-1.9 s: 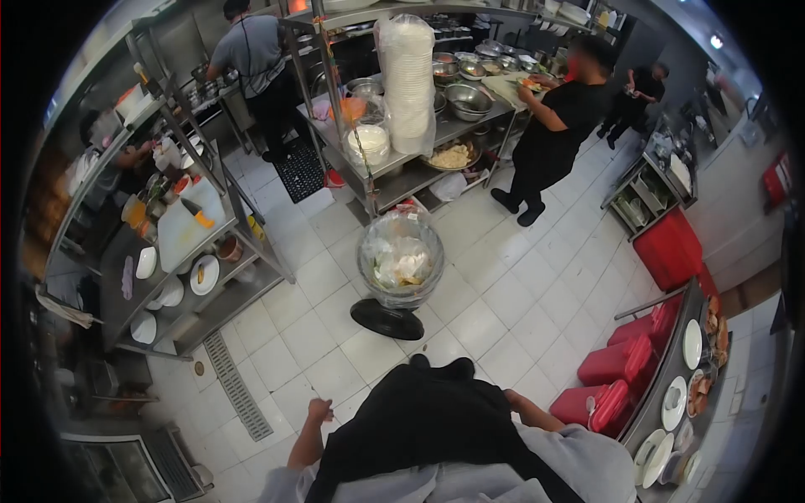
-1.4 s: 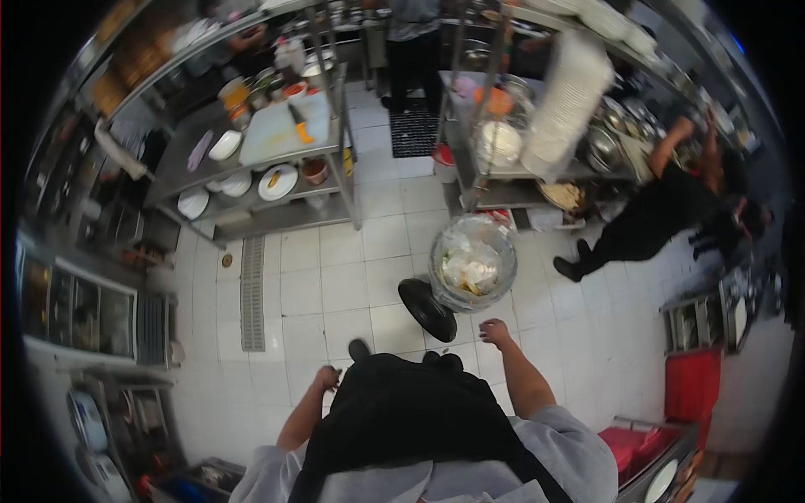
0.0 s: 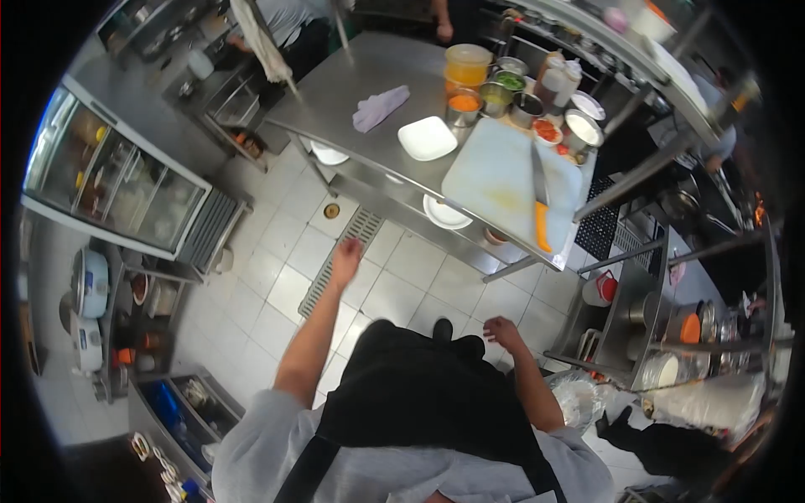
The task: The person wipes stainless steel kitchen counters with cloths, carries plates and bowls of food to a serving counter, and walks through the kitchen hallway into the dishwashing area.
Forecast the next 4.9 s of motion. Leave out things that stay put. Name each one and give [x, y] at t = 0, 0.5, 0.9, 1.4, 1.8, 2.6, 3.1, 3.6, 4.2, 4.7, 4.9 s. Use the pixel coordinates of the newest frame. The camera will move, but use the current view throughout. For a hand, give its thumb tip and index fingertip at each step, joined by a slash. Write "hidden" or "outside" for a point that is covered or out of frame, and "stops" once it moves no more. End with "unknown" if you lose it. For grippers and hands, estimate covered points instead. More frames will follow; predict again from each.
lavender wiping cloth: [380, 108] [387, 104] [380, 136] [354, 173] [392, 126] [408, 110] [410, 59] [287, 187] [408, 108] [391, 69] [328, 111]
white knotted towel: [262, 40] [262, 40] [262, 40] [262, 40] [262, 40] outside [286, 0] [285, 6] [260, 16] [267, 14] [270, 11]
left hand: [359, 243]/[359, 240] [389, 113]/[388, 96] [364, 149]/[373, 136] [331, 174]/[339, 154] [247, 48]/[239, 39] [290, 33]/[283, 29] [288, 32]/[281, 29] [291, 35]/[289, 31] [286, 39]/[283, 40] [283, 35]/[279, 32] [285, 32]/[279, 26]
right hand: [488, 321]/[486, 322] [462, 341]/[462, 344] [426, 327]/[428, 329] [366, 165]/[375, 159] [368, 127]/[383, 115] [391, 113]/[397, 97] [384, 62]/[388, 58] [292, 160]/[288, 162] [383, 107]/[388, 94] [372, 69]/[371, 63] [309, 108]/[303, 104]

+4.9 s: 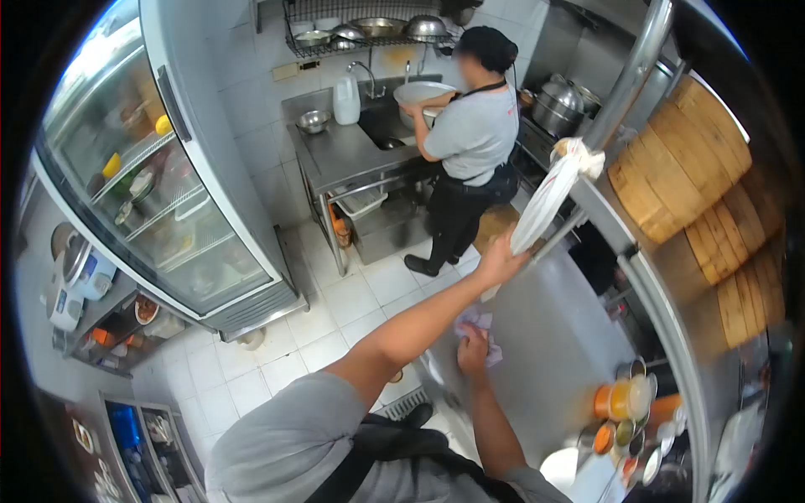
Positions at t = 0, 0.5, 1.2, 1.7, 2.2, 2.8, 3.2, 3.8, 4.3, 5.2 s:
lavender wiping cloth: [478, 337] [438, 459] [492, 383] stops
white knotted towel: [543, 205] [522, 231] [493, 258] stops
left hand: [527, 248]/[524, 224] [473, 294]/[468, 294] [365, 395]/[361, 393] [289, 457]/[286, 457] [354, 452]/[355, 447] [241, 403]/[231, 403] [258, 405]/[253, 406] [262, 391]/[256, 389] [271, 390]/[264, 392] [268, 388]/[263, 389]
right hand: [468, 336]/[463, 324] [449, 460]/[446, 452] outside outside outside outside outside outside outside outside

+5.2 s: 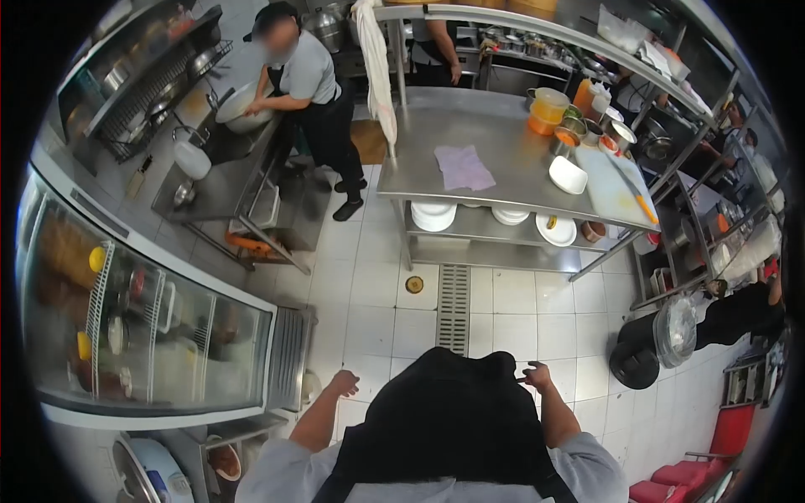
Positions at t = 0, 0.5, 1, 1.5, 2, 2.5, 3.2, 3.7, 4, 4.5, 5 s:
lavender wiping cloth: [463, 167] [463, 167] [463, 167] [489, 137] [414, 169] [514, 156] [464, 193] [455, 171] [452, 156] stops
white knotted towel: [376, 70] [376, 70] [376, 70] [402, 88] [385, 84] [382, 92] [373, 41] [362, 59] [354, 74] hidden hidden
left hand: [358, 378]/[356, 385] [368, 382]/[366, 388] [350, 190]/[346, 186] [390, 57]/[384, 62] [389, 63]/[377, 60] [385, 61]/[374, 56] [389, 67]/[375, 60] [361, 125]/[356, 125] [357, 152]/[352, 153] [455, 295]/[450, 295] [555, 301]/[549, 299]
right hand: [524, 368]/[526, 357] [517, 374]/[522, 369] [469, 224]/[479, 199] [481, 138]/[486, 128] [413, 162]/[411, 159] [500, 149]/[506, 142] [456, 177]/[451, 178] [474, 170]/[463, 157] [461, 222]/[453, 216] [594, 440]/[589, 443] [585, 418]/[581, 418]

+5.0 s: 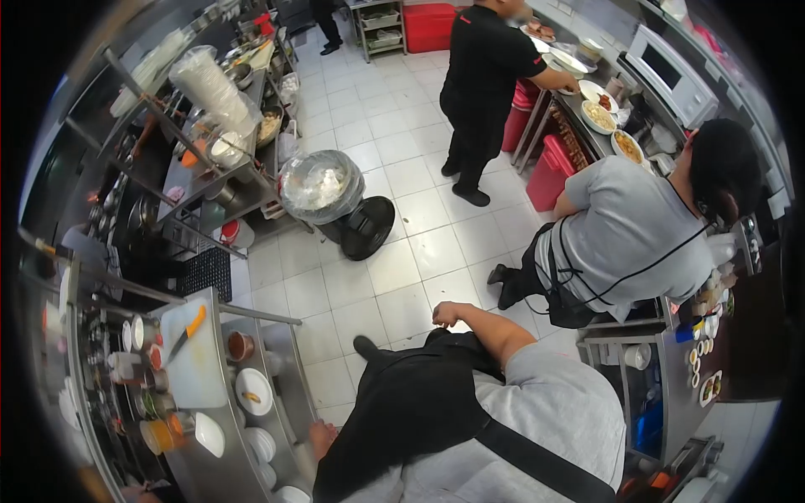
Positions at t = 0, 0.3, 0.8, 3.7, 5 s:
left hand: [324, 415]/[325, 416] [341, 379]/[339, 378] [301, 334]/[303, 340] [107, 461]/[83, 457] [287, 263]/[295, 259]
right hand: [436, 319]/[437, 318] [445, 294]/[446, 292] [423, 267]/[425, 268] [363, 237]/[367, 238] [408, 198]/[413, 196]

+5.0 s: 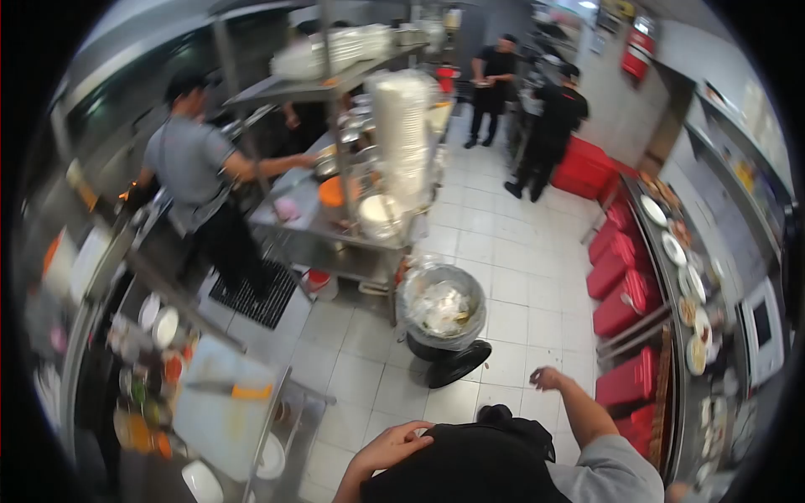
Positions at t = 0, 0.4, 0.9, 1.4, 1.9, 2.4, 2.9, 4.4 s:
left hand: [432, 440]/[434, 431] [517, 391]/[509, 390] [563, 321]/[558, 333] [540, 194]/[537, 202] [513, 172]/[510, 158] [479, 219]/[476, 223] [463, 176]/[462, 180] [482, 145]/[482, 149]
right hand: [529, 379]/[531, 377] [599, 295]/[595, 294] [568, 245]/[560, 245] [574, 190]/[568, 193] [545, 76]/[541, 69] [472, 70]/[467, 71] [468, 79]/[462, 80] [414, 92]/[415, 94]

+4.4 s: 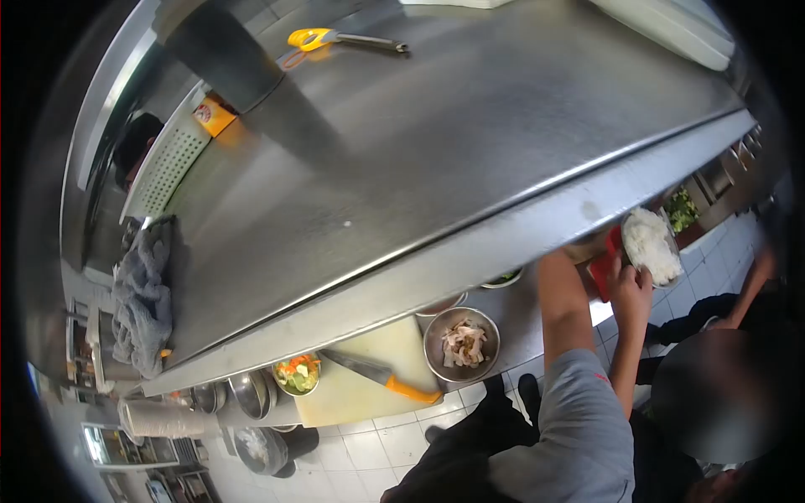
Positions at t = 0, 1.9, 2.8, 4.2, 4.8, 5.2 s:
left hand: [401, 484]/[401, 484] outside outside outside [235, 495]/[237, 497] [226, 474]/[229, 476]
right hand: [561, 207]/[564, 211] outside outside [297, 496]/[299, 494] [253, 496]/[256, 495] [241, 477]/[244, 478]

